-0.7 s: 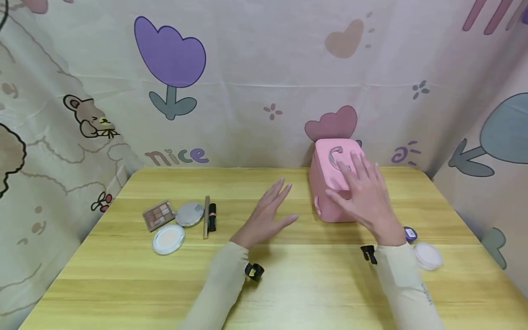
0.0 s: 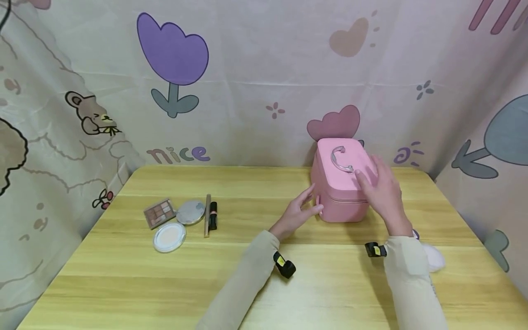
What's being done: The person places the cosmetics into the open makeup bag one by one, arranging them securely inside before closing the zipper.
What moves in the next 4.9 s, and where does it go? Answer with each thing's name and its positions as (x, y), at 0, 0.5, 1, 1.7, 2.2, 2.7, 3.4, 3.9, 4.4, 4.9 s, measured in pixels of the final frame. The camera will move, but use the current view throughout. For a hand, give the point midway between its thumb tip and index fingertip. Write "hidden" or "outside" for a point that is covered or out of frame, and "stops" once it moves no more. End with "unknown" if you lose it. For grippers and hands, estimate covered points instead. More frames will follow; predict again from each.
pink makeup case with silver handle: (342, 181) (344, 180) (344, 179) (344, 180) (339, 183) (327, 188) (319, 192) (308, 196) (300, 199) (292, 206)
left hand: (314, 194) (321, 190) (322, 188) (321, 189) (312, 193) (300, 198) (288, 201) (277, 205) (269, 208) (261, 217)
right hand: (363, 163) (371, 167) (368, 167) (367, 169) (358, 173) (348, 179) (336, 183) (327, 187) (319, 191) (312, 198)

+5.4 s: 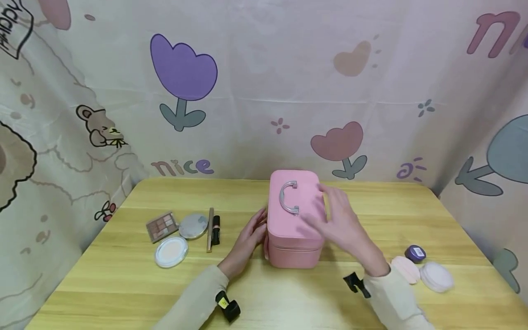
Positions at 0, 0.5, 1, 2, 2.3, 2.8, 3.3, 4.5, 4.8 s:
pink makeup case with silver handle: (295, 219) (297, 219) (299, 218) (305, 217) (308, 217) (316, 219) stops
left hand: (261, 217) (263, 218) (264, 220) (265, 222) (264, 223) (264, 223) (264, 223) (215, 200) (193, 198)
right hand: (304, 202) (268, 228) (272, 223) (334, 194) (345, 191) (369, 187) (371, 195) stops

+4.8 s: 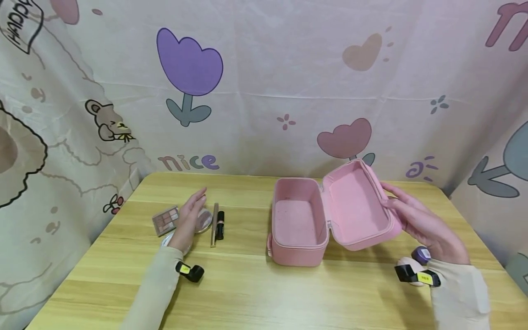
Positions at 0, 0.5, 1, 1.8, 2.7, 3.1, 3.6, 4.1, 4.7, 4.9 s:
round silver mirrored compact: (200, 220) (200, 220) (200, 220) (197, 215) (205, 214) (219, 216) (228, 209) (246, 209) (264, 209) (268, 209)
left hand: (198, 194) (183, 201) (196, 216) (192, 215) (201, 214) (217, 218) (224, 209) (242, 210) (261, 213) (266, 212)

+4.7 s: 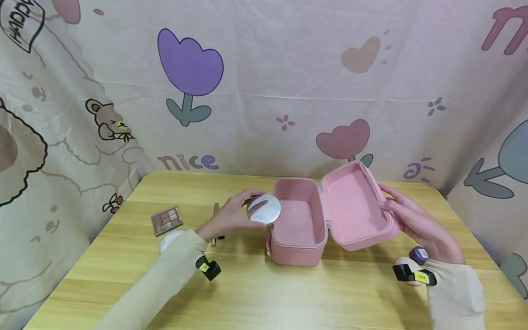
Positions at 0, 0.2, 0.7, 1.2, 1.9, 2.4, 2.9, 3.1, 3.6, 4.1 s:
round silver mirrored compact: (263, 209) (267, 208) (287, 212) (302, 221) (307, 227) (306, 233) (301, 237) stops
left hand: (260, 212) (265, 211) (285, 214) (301, 223) (305, 230) (311, 228) (313, 210) (313, 213) (311, 214) (292, 204)

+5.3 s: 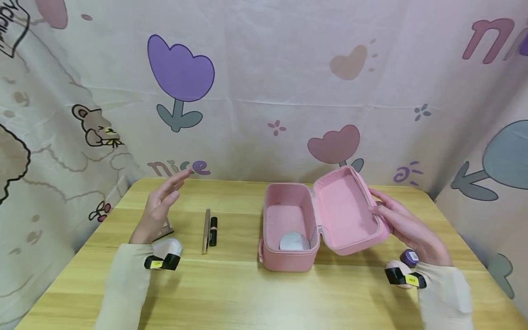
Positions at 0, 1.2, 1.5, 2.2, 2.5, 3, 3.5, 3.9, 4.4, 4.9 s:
square eyeshadow palette: (164, 230) (164, 230) (164, 230) (159, 227) (159, 227) (160, 223) (168, 218) (179, 214) (202, 215) (221, 212)
left hand: (175, 183) (143, 206) (143, 211) (149, 229) (150, 228) (151, 222) (159, 216) (169, 215) (193, 217) (215, 215)

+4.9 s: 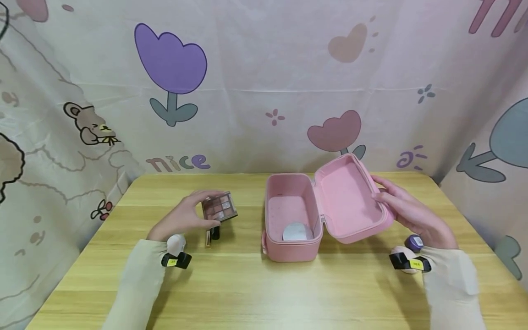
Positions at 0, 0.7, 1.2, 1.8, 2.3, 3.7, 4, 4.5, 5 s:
square eyeshadow palette: (219, 208) (243, 214) (257, 217) (270, 217) (281, 220) (301, 225) (301, 227) (288, 230) (288, 230)
left hand: (215, 210) (240, 216) (252, 212) (261, 206) (276, 212) (300, 226) (299, 227) (302, 206) (300, 199)

